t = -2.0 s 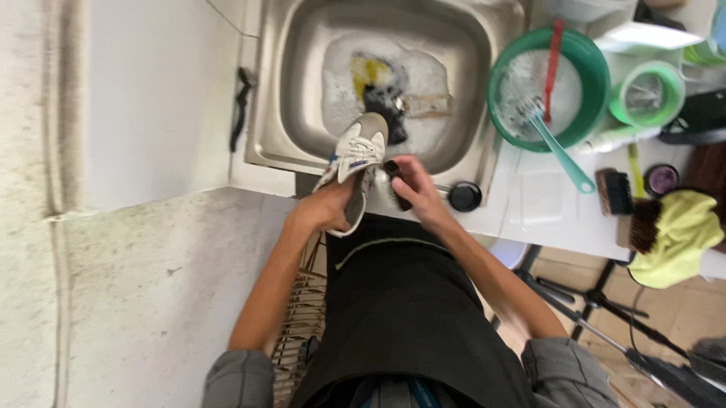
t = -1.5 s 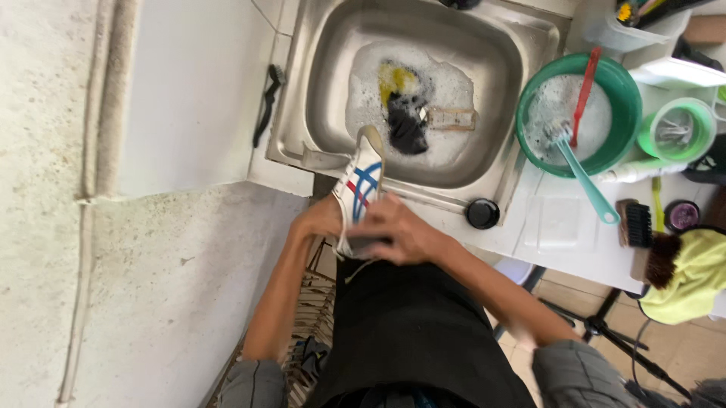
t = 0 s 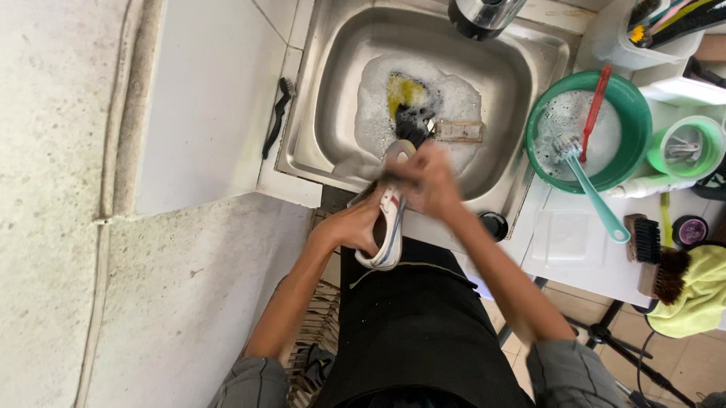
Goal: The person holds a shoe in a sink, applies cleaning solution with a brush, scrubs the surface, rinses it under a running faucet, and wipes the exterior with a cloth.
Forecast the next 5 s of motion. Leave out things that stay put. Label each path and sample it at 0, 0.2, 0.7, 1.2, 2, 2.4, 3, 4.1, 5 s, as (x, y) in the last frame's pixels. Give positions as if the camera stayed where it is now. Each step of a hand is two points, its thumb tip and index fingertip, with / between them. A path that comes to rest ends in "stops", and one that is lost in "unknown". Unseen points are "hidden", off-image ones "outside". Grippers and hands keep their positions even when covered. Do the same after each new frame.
white sneaker with blue and red stripes: (388, 206) (389, 209) (366, 195) (361, 192) (371, 192) (377, 193) (376, 200) (379, 193) (359, 173)
dark wooden brush with white bristles: (397, 179) (419, 167) (394, 213) (393, 179) (396, 141) (405, 139) (393, 166) (401, 165) (373, 209)
left hand: (383, 262)/(394, 182) (381, 258)/(394, 175) (379, 226)/(382, 217) (330, 171)/(364, 167) (333, 172)/(388, 160) (333, 183)/(394, 174) (342, 201)/(400, 189) (337, 195)/(396, 177) (310, 160)/(366, 142)
right hand: (371, 252)/(359, 231) (413, 178)/(426, 157) (380, 227)/(379, 201) (417, 148)/(400, 154) (381, 143)/(393, 121) (391, 143)/(398, 118) (378, 180)/(376, 155) (384, 180)/(381, 152) (371, 225)/(353, 217)

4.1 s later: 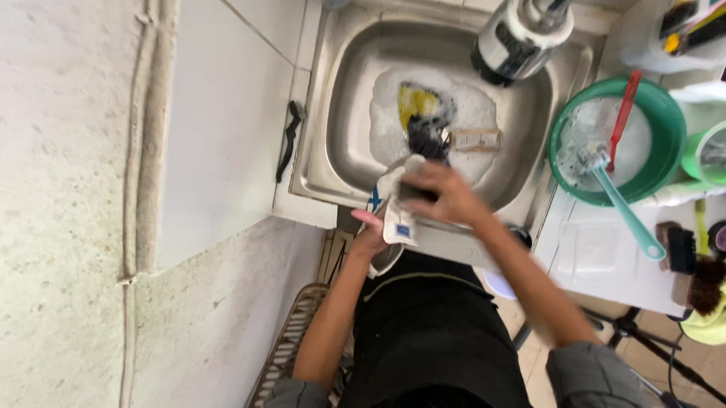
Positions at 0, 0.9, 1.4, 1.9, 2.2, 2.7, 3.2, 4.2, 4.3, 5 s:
white sneaker with blue and red stripes: (394, 212) (373, 194) (388, 207) (386, 198) (387, 196) (369, 196) (358, 198) (413, 196) (416, 197) (440, 216)
dark wooden brush with white bristles: (417, 190) (390, 235) (423, 175) (402, 202) (404, 199) (387, 220) (375, 218) (439, 236) (441, 231) (450, 262)
left hand: (351, 216)/(411, 194) (323, 184)/(379, 161) (318, 193)/(393, 176) (325, 196)/(389, 169) (325, 198)/(393, 170) (302, 195)/(354, 167) (294, 192)/(344, 164) (414, 194)/(404, 224) (420, 188)/(414, 220) (458, 224)/(443, 223)
right hand: (400, 205)/(396, 178) (388, 251)/(370, 245) (418, 183)/(408, 162) (409, 205)/(400, 187) (390, 220)/(381, 201) (371, 230)/(364, 209) (382, 234)/(365, 225) (453, 227)/(428, 224) (423, 231)/(405, 222) (445, 275)/(423, 269)

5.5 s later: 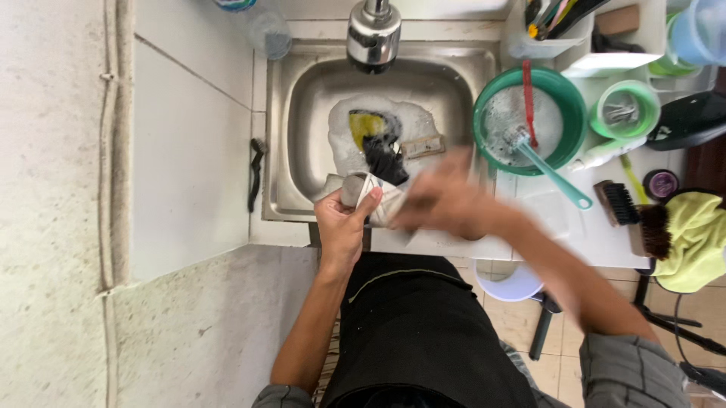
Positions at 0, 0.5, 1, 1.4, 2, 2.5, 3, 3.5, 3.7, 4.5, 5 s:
white sneaker with blue and red stripes: (377, 197) (383, 208) (392, 215) (391, 217) (385, 210) (387, 214) (393, 198) (399, 197) (397, 193) (401, 181) (397, 175)
dark wooden brush with white bristles: (413, 211) (426, 201) (437, 201) (439, 210) (422, 213) (414, 202) (411, 229) (457, 192) (460, 197) (492, 196) (487, 231)
left hand: (380, 191)/(372, 194) (387, 195)/(384, 195) (395, 203)/(391, 213) (392, 203)/(386, 211) (375, 190)/(374, 214) (377, 198)/(379, 222) (385, 190)/(425, 205) (420, 225)/(428, 206) (413, 227)/(404, 194) (425, 218)/(423, 195) (461, 233)/(472, 207)
right hand: (399, 221)/(384, 208) (421, 226)/(403, 205) (433, 223)/(420, 202) (412, 222)/(390, 216) (415, 228)/(403, 216) (414, 206)/(394, 199) (407, 243)/(393, 230) (448, 205)/(447, 184) (444, 210)/(448, 182) (499, 184)/(492, 164) (466, 239)/(495, 217)

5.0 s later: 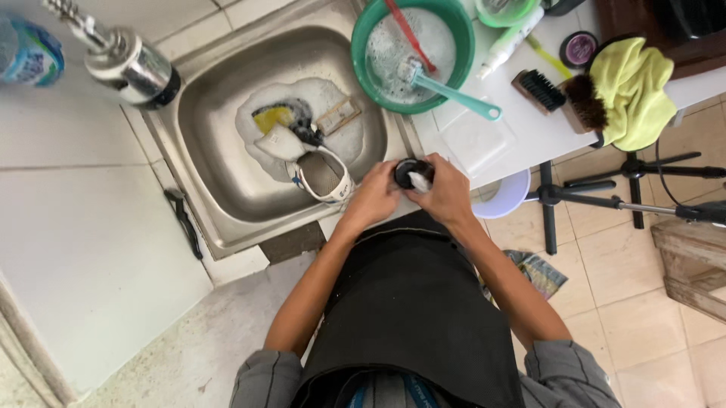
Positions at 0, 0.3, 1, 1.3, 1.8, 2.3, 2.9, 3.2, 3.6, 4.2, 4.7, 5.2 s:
dark wooden brush with white bristles: (421, 179) (413, 181) (379, 182) (371, 197) (374, 199) (365, 206) (394, 172) (364, 178) (372, 173) (362, 188) (351, 197) (358, 187)
small round black jar: (407, 173) (388, 170) (355, 166) (345, 174) (325, 188) (332, 187) (323, 184) (342, 188) (331, 186) (329, 183) (323, 182) (317, 193)
left hand: (400, 191)/(400, 160) (372, 142)/(402, 147) (343, 169)/(363, 146) (338, 185)/(349, 156) (295, 191)/(323, 162) (331, 205)/(339, 165) (304, 154)/(340, 159) (327, 159)/(353, 168) (314, 162)/(343, 163) (305, 164)/(339, 157) (300, 174)/(332, 159) (291, 181)/(324, 164)
right hand: (405, 195)/(423, 162) (389, 193)/(401, 170) (362, 187)/(365, 174) (367, 177)/(370, 179) (379, 180)/(372, 176) (357, 184)/(358, 185) (380, 185)/(386, 158) (366, 190)/(350, 191) (366, 184)/(360, 161) (363, 186)/(358, 164) (338, 210)/(335, 185) (355, 194)/(352, 169)

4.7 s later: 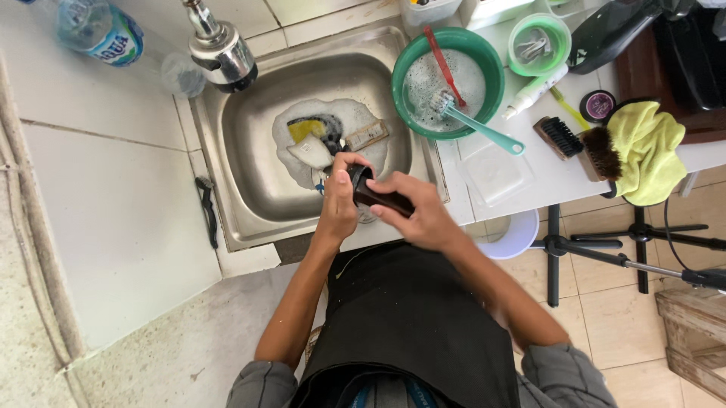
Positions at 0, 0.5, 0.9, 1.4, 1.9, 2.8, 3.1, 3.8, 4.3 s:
dark wooden brush with white bristles: (382, 198) (388, 192) (382, 203) (383, 200) (383, 197) (388, 196) (388, 197) (388, 201) (397, 198)
left hand: (339, 170)/(367, 163) (329, 176)/(359, 166) (339, 178)/(367, 171) (336, 176)/(365, 168) (343, 170)/(367, 160) (354, 172)/(375, 164) (356, 178)/(372, 166) (363, 183)/(374, 168) (353, 178)/(369, 168)
right hand: (369, 208)/(369, 185) (385, 198)/(385, 175) (378, 197)/(375, 183) (380, 197)/(379, 177) (389, 183)/(381, 181) (399, 186)/(391, 180) (395, 186)/(388, 181) (396, 188)/(386, 184) (407, 184)/(396, 183)

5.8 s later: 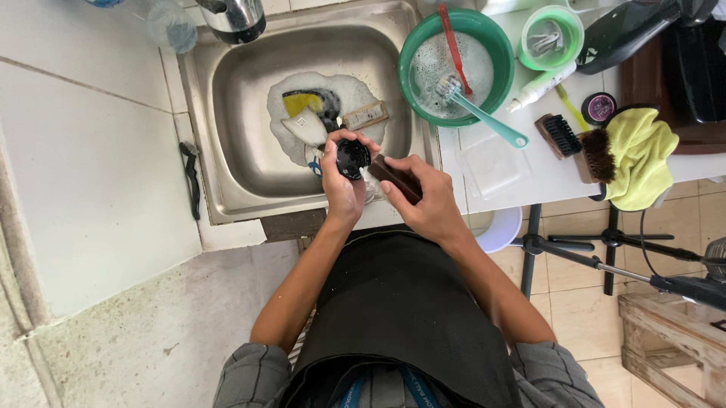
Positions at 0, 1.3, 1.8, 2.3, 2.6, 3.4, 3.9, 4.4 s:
white sneaker with blue and red stripes: (316, 156) (316, 156) (316, 156) (316, 156) (340, 151) (278, 193) (280, 203) (282, 217)
dark wooden brush with white bristles: (394, 179) (409, 159) (441, 174) (446, 189) (421, 187) (364, 184) (362, 162) (390, 149)
small round black jar: (352, 159) (383, 173) (405, 172) (426, 182) (412, 177) (412, 177) (412, 177) hidden
left hand: (329, 143)/(352, 139) (366, 149)/(386, 146) (424, 193)/(411, 155) (427, 204)/(431, 169) (371, 175)/(350, 176) (317, 199)/(318, 193) (305, 254)/(312, 219) (289, 210)/(345, 186)
right hand: (383, 181)/(386, 164) (405, 154)/(411, 140) (456, 162)/(439, 145) (446, 172)/(437, 168) (416, 173)/(416, 179) (352, 176)/(363, 183) (347, 151)/(347, 155) (378, 150)/(380, 134)

